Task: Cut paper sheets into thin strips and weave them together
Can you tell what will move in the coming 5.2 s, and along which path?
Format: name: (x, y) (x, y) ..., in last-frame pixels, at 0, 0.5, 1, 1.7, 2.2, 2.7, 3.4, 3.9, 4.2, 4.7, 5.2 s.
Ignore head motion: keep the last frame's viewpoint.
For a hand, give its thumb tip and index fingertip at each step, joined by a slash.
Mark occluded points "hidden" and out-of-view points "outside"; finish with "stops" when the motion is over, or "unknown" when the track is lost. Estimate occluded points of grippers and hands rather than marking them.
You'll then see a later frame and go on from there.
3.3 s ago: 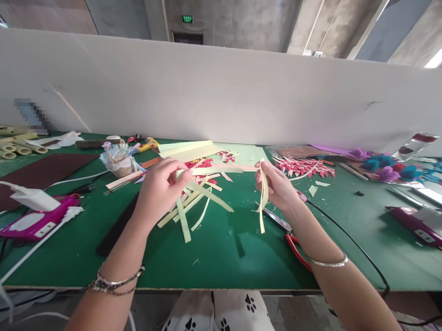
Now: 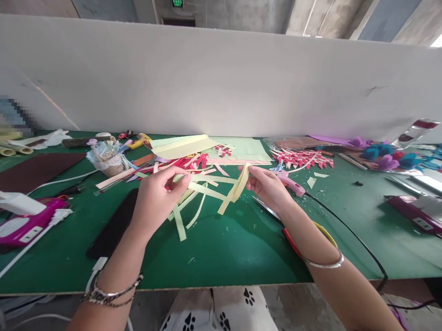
pale green paper strips: (199, 183) (201, 182) (203, 180) (209, 183) (229, 191) (228, 195) (217, 190) (217, 210) (212, 211) (203, 199) (206, 205)
folded yellow paper strip: (237, 188) (238, 190) (229, 185) (223, 189) (216, 194) (213, 202) (205, 190) (197, 200) (190, 219) (159, 265) (163, 253)
left hand: (187, 178)/(187, 182) (193, 178)/(194, 181) (197, 180)/(197, 184) (203, 184)/(205, 187) (215, 184)/(218, 186) (214, 187)/(216, 168) (210, 194)/(201, 159) (202, 205)/(202, 181) (201, 213)/(208, 190) (196, 207)/(206, 193) (199, 201)/(212, 199)
right hand: (250, 166)/(240, 171) (247, 171)/(244, 174) (242, 173)/(244, 174) (240, 180)/(240, 181) (227, 185)/(227, 185) (224, 190)/(223, 186) (221, 195)/(223, 208) (213, 224)/(211, 219) (204, 211)/(208, 221) (205, 203)/(207, 219) (207, 203)/(207, 212)

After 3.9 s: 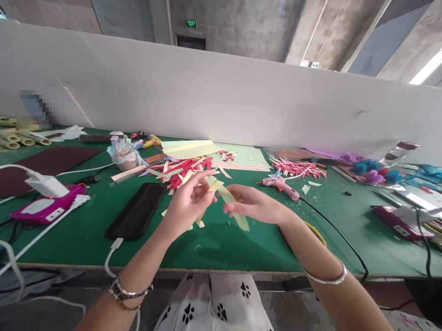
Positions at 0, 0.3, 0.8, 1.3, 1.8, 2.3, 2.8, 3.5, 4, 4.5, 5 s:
pale green paper strips: (227, 197) (222, 198) (213, 190) (215, 196) (215, 197) (215, 201) (211, 205) (190, 196) (191, 194) (192, 190) (197, 178)
folded yellow paper strip: (211, 188) (204, 204) (177, 238) (179, 230) (182, 223) (184, 216) (186, 226) (158, 222) (161, 220) (164, 212) (172, 195)
folded yellow paper strip: hidden hidden (198, 184) (198, 184) (198, 184) (198, 184) (198, 184) (198, 184) (198, 184) (200, 168) (223, 159)
left hand: (215, 192)/(215, 174) (213, 199)/(219, 183) (209, 195)/(215, 186) (211, 191)/(219, 192) (206, 191)/(213, 187) (205, 189)/(206, 203) (198, 196)/(201, 214) (170, 192)/(173, 203) (173, 193)/(175, 201) (175, 187)/(179, 195) (179, 175)/(181, 178)
right hand: (225, 206)/(221, 204) (218, 195)/(219, 205) (217, 191)/(216, 206) (217, 193)/(215, 202) (213, 192)/(211, 206) (213, 198)/(210, 212) (215, 204)/(215, 217) (229, 194)/(230, 204) (208, 179)/(200, 178) (216, 168)/(214, 170) (240, 160)/(236, 161)

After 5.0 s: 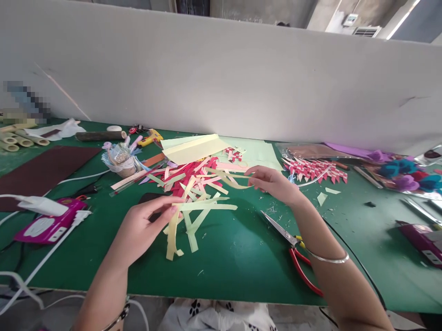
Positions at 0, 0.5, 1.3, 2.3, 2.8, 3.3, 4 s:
pale green paper strips: (200, 206) (207, 210) (215, 213) (220, 205) (227, 204) (211, 202) (203, 193)
folded yellow paper strip: (172, 233) (176, 232) (189, 232) hidden hidden (174, 230) (167, 227)
folded yellow paper strip: (231, 179) (247, 201) (227, 202) (216, 202) (222, 213) (235, 208) (260, 219)
left hand: (178, 208)/(182, 203) (181, 210)/(187, 207) (197, 216)/(204, 210) (199, 207)/(205, 202) (202, 206)/(204, 204) (189, 203)/(190, 202) (177, 191)/(176, 193)
right hand: (251, 179)/(245, 177) (253, 190)/(248, 189) (230, 195)/(229, 199) (235, 191)/(227, 201) (239, 185)/(232, 194) (255, 182)/(245, 189) (284, 195)/(274, 193)

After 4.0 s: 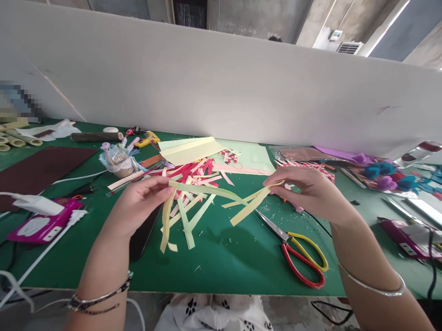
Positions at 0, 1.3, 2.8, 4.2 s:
pale green paper strips: (200, 189) (191, 209) (224, 212) (225, 208)
folded yellow paper strip: (166, 221) (185, 244) (207, 219) (210, 223)
folded yellow paper strip: (250, 204) (249, 204) (221, 209) (219, 214)
left hand: (176, 187)/(175, 190) (196, 194)/(195, 200) (209, 204)/(210, 207) (217, 208)/(223, 211)
right hand: (273, 189)/(265, 188) (271, 196)/(264, 194) (234, 198)/(223, 196) (230, 202)/(220, 204)

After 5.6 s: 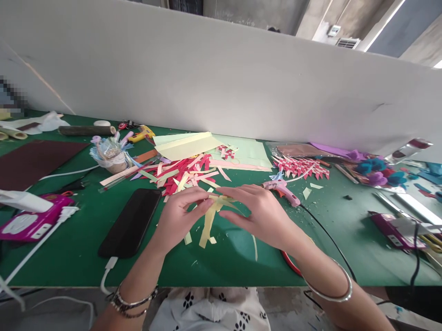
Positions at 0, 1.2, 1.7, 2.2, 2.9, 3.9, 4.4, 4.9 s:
pale green paper strips: (224, 201) (230, 201) (232, 200) (233, 200) (232, 206) (225, 195) (223, 197) (222, 197)
folded yellow paper strip: (208, 225) (209, 226) (210, 223) (211, 227) (220, 214) (221, 228) stops
folded yellow paper strip: (212, 214) (212, 216) (214, 214) (214, 215) (223, 214) (223, 222) (228, 224) (234, 234)
left hand: (213, 202)/(218, 203) (215, 203)/(221, 201) (216, 202)/(223, 198) (217, 201)/(223, 198) (218, 206)/(222, 208) (209, 207)/(210, 208) stops
right hand: (222, 211)/(217, 192) (227, 203)/(223, 200) (229, 200)/(229, 204) (230, 202)/(228, 207) (229, 208)/(228, 216) (232, 205)/(229, 196) (219, 208)/(221, 217) (216, 214)/(229, 222)

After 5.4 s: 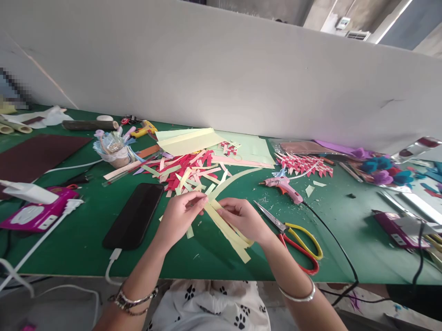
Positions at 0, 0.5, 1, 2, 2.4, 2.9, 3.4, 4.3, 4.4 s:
pale green paper strips: (221, 188) (224, 197) (219, 198) (179, 191) (173, 189) (172, 183) (210, 176) (217, 139) (216, 140)
folded yellow paper strip: (225, 229) (220, 233) (223, 234) (186, 225) (178, 222) (177, 219) (198, 208) (200, 158) (199, 158)
folded yellow paper strip: (232, 228) (236, 234) (224, 234) (189, 213) (185, 212) (186, 208) (207, 203) (203, 156) (203, 157)
folded yellow paper strip: hidden (173, 209) (173, 209) (173, 209) (183, 190) (191, 188) (232, 142) (291, 106) (295, 106)
left hand: (211, 199)/(209, 204) (211, 205)/(210, 213) (209, 207)/(208, 216) (166, 206)/(167, 212) (159, 203)/(161, 209) (156, 198)/(157, 203) (189, 183)/(187, 192) (201, 138)/(195, 149) (200, 138)/(194, 148)
right hand: (216, 210)/(214, 215) (218, 216)/(218, 220) (212, 208)/(218, 220) (203, 189)/(199, 187) (197, 188)/(195, 187) (199, 190)/(198, 188) (235, 152)/(232, 158) (311, 113)/(312, 113) (326, 110)/(329, 108)

